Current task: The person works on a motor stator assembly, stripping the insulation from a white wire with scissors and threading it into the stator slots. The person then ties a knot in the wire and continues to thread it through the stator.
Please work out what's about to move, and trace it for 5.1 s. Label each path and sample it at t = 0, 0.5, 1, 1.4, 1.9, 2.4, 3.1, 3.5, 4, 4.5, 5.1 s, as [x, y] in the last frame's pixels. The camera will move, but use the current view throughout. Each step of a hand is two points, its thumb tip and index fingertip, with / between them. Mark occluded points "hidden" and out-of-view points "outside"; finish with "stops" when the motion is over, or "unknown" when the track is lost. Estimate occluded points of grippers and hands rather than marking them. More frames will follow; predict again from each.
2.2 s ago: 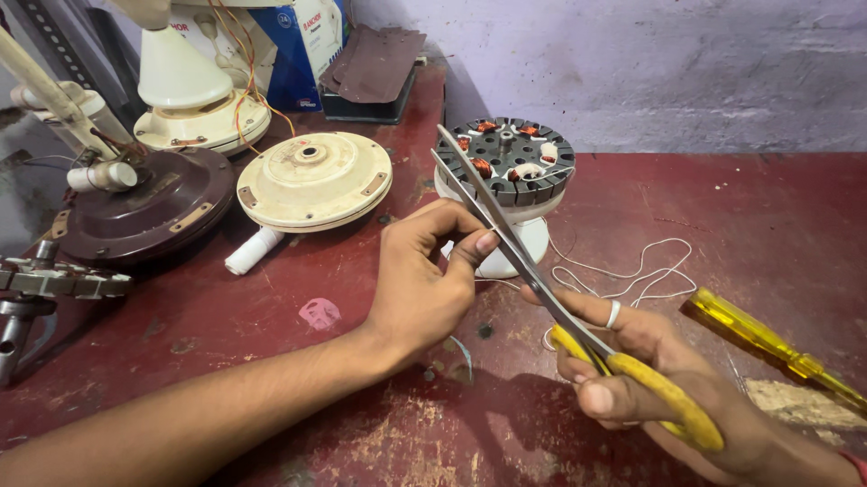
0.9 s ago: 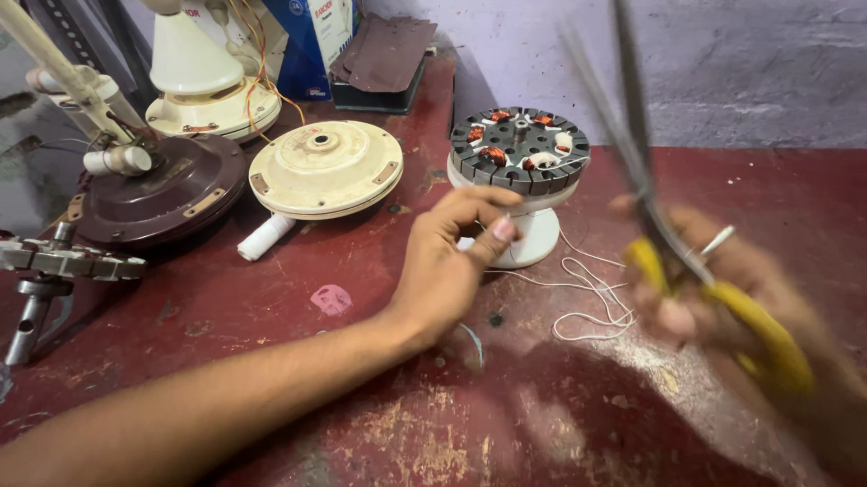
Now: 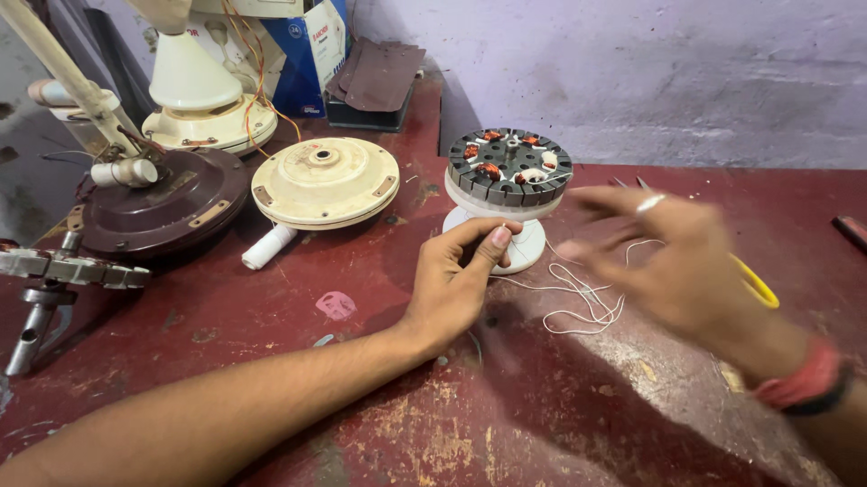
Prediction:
thin white wire: [583, 291] [583, 291] [583, 291] [583, 291] [583, 291] [583, 291] [551, 296] stops
left hand: [506, 233]/[519, 230] [502, 246]/[517, 234] [527, 277]/[525, 262] [496, 273]/[496, 251] [527, 278]/[530, 278] [524, 265]/[527, 277] [534, 304]/[535, 311] [533, 321]/[537, 317] [530, 282]/[529, 294] [529, 275]/[531, 264] [524, 280]/[529, 266]
right hand: [580, 258]/[592, 204] [568, 267]/[591, 240] [565, 272]/[590, 244] [577, 258]/[607, 233] [574, 264]/[602, 241] [569, 262]/[581, 235] [561, 290]/[563, 281] [562, 287]/[562, 282] [551, 296]/[544, 270] [553, 277]/[543, 271] [550, 281]/[542, 282]

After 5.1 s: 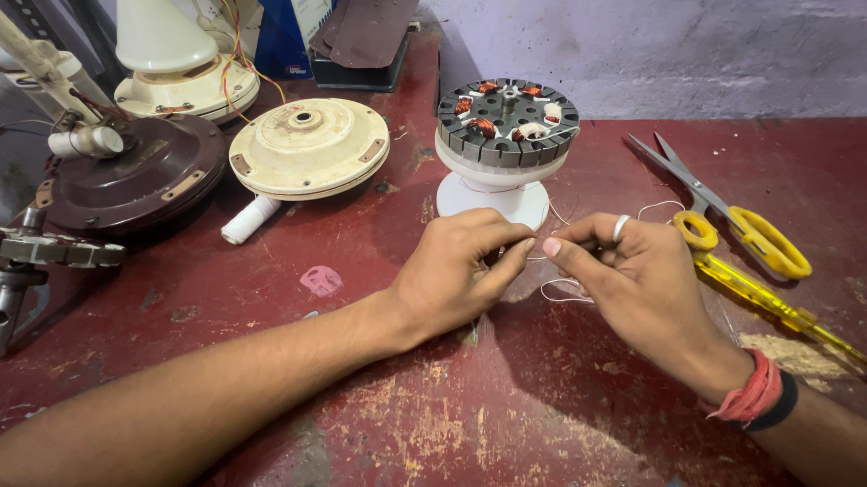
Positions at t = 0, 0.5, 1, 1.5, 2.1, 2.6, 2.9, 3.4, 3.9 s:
left hand: [526, 249]/[532, 234] [529, 252]/[531, 240] [510, 232]/[513, 223] [526, 252]/[531, 242] [529, 278]/[537, 260] [525, 263]/[534, 248] [527, 276]/[535, 263] [521, 265]/[533, 251] [523, 284]/[527, 275]
right hand: [554, 249]/[547, 250] [555, 246]/[548, 251] [563, 284]/[554, 282] [548, 263]/[541, 239] [559, 251]/[552, 254] [550, 267]/[545, 248] [548, 265]/[549, 263] [552, 268]/[548, 246] [547, 270]/[557, 277]

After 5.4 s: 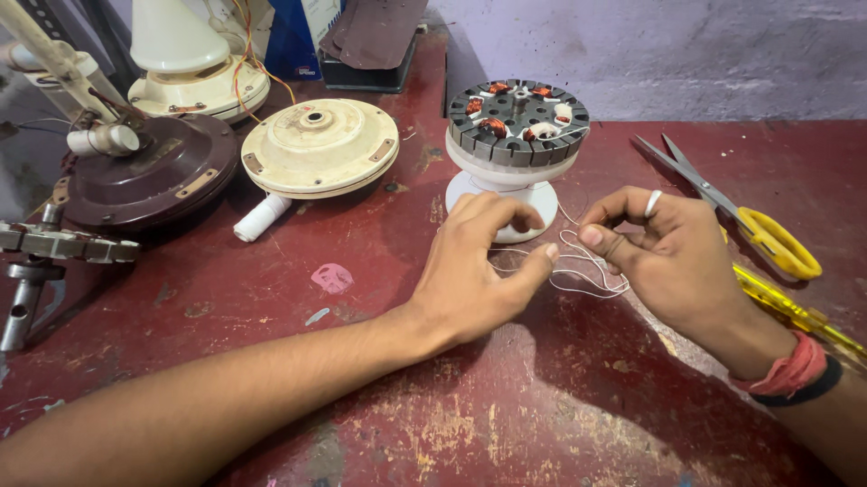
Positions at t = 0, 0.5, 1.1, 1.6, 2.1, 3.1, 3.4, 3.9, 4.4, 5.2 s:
thin white wire: [576, 265] [572, 264] [574, 266] [562, 258] [579, 267] [573, 270] [564, 271] [569, 275] [560, 277] [560, 269]
left hand: [546, 252]/[536, 231] [530, 239]/[557, 253] [545, 253]/[550, 265] [531, 233]/[535, 249] [549, 250]/[547, 268] [547, 241]/[559, 244] [546, 239]/[555, 243] [553, 246]/[563, 254] [547, 263]/[551, 260] [543, 248]/[545, 252]
right hand: [586, 234]/[582, 231] [583, 237]/[578, 233] [587, 241]/[582, 236] [599, 223]/[586, 211] [592, 222]/[588, 219] [575, 244]/[569, 232] [571, 256]/[570, 238] [574, 259]/[571, 238] [569, 260]/[567, 267] [570, 261]/[568, 243]

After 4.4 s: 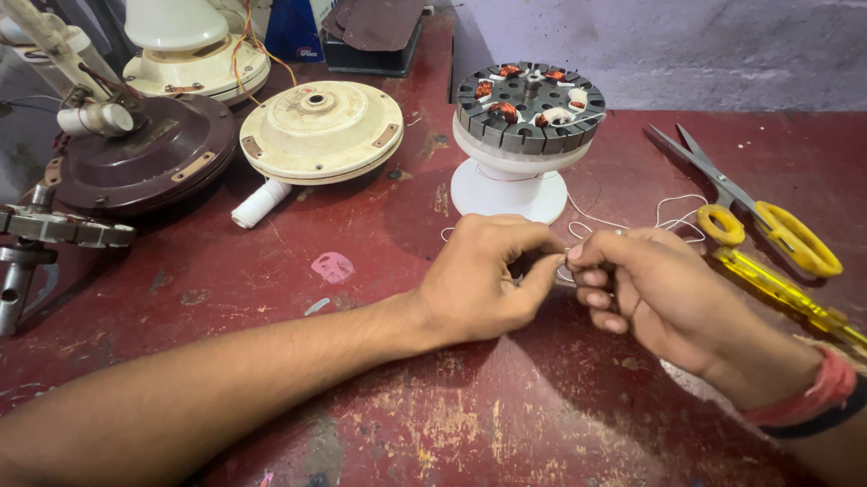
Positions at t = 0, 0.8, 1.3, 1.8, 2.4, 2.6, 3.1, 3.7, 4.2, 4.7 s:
thin white wire: [566, 271] [568, 262] [573, 268] [568, 263] [571, 264] [567, 264] [578, 269] [564, 265] [566, 267] [597, 254]
left hand: [554, 256]/[558, 253] [550, 241]/[552, 244] [554, 269]/[555, 264] [552, 255]/[553, 254] [546, 250]/[550, 246] [551, 257]/[555, 253] [557, 255]/[555, 252] [553, 233]/[555, 234] [556, 244]/[550, 255] [542, 235]/[533, 261]
right hand: [575, 253]/[573, 260] [578, 255]/[577, 236] [592, 265]/[583, 254] [578, 262]/[580, 242] [578, 261]/[576, 235] [581, 268]/[576, 245] [590, 247]/[586, 254] [582, 230]/[567, 225] [573, 231]/[563, 229] [636, 179]/[632, 175]

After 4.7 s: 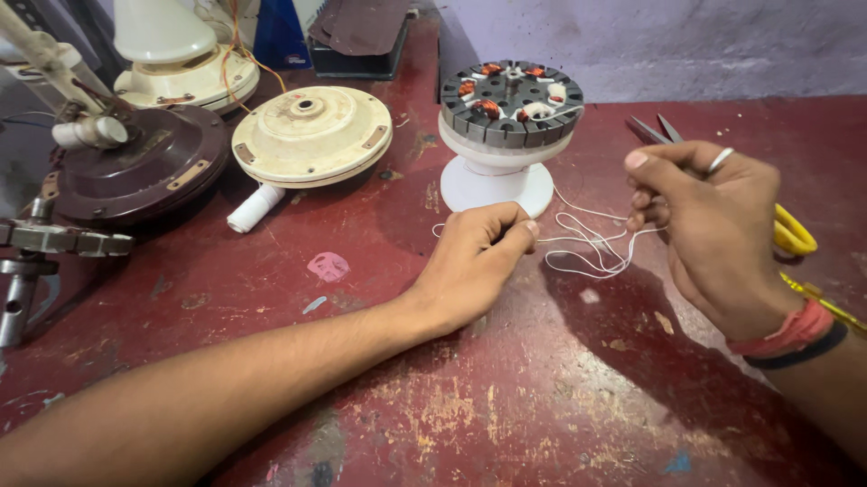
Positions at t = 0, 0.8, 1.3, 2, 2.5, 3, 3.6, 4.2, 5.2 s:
thin white wire: [585, 243] [573, 242] [552, 249] [556, 258] [566, 255] [563, 254] [559, 254] [559, 244] [557, 251]
left hand: [531, 227]/[524, 253] [537, 228]/[524, 260] [530, 225]/[523, 256] [538, 223]/[546, 241] [537, 223]/[549, 225] [543, 229]/[554, 234] [541, 230]/[549, 235] [541, 255]/[539, 253] [535, 242]/[535, 245]
right hand: [619, 168]/[616, 164] [616, 185]/[611, 186] [570, 224]/[549, 223] [554, 244]/[545, 227] [573, 230]/[567, 214] [569, 231]/[562, 214] [564, 237]/[563, 221] [570, 252]/[563, 252] [569, 257]/[568, 233]

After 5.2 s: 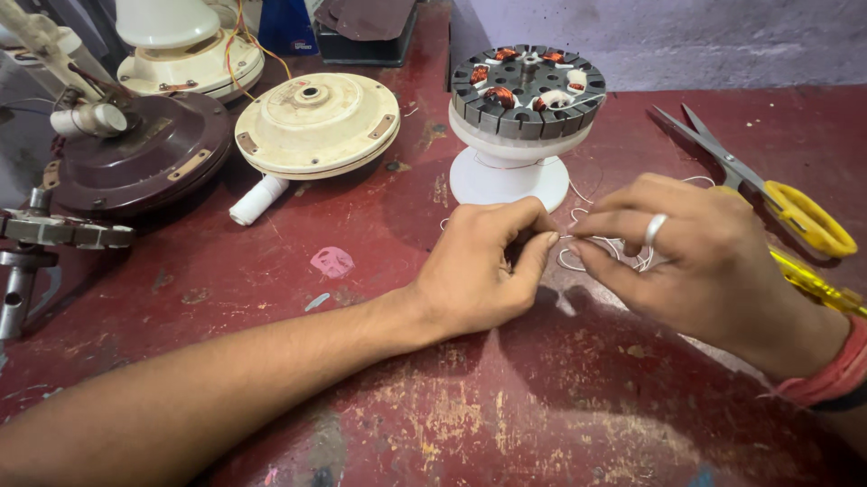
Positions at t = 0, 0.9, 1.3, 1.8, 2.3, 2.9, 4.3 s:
thin white wire: [572, 249] [560, 246] [589, 251] [606, 240] [578, 249] [572, 238] hidden
left hand: [548, 239]/[548, 242] [557, 225]/[555, 234] [567, 232]/[562, 255] [573, 236]/[557, 259] [562, 235]/[545, 249] [549, 211]/[545, 237] [519, 163]/[511, 104]
right hand: [584, 255]/[583, 230] [587, 254]/[574, 237] [598, 225]/[584, 218] [655, 171]/[640, 179] [584, 218]/[580, 226] [580, 219]/[586, 191] unknown

